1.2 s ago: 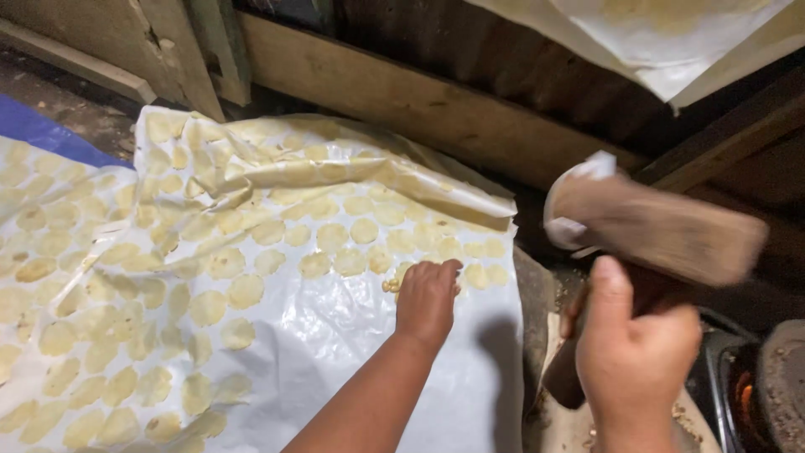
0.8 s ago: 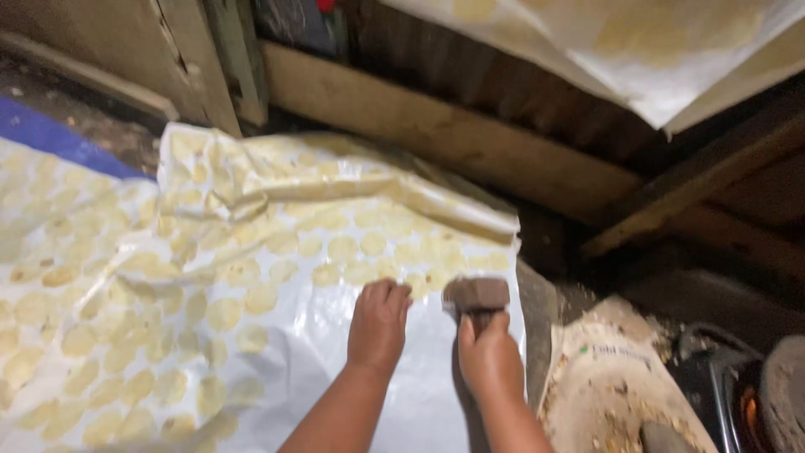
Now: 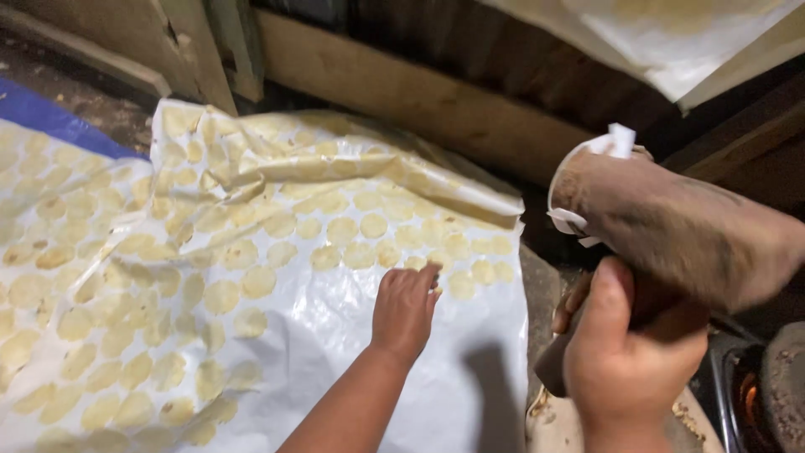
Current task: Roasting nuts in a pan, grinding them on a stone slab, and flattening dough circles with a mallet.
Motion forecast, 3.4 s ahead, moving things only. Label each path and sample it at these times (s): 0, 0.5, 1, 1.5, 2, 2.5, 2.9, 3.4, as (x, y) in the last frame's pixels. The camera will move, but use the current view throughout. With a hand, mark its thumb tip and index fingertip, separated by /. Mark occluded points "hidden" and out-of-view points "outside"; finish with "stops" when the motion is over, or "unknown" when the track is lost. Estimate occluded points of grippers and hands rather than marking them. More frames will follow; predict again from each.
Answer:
wooden-handled mallet: (660, 245) (473, 286) (449, 292) (446, 302) (509, 265) (509, 265) (418, 302) (413, 287)
left hand: (436, 292)/(441, 268) (392, 298)/(399, 289) (392, 296)/(391, 283) (378, 312)/(388, 297) (389, 317)/(385, 287) (385, 301)/(389, 299) (358, 287)/(358, 274) (353, 290)/(358, 272)
right hand: (592, 273)/(574, 298) (467, 311)/(482, 311) (462, 322)/(476, 322) (438, 328)/(461, 324) (459, 306)/(467, 305) (485, 299)/(495, 309) (415, 337)/(446, 325) (404, 313)/(433, 307)

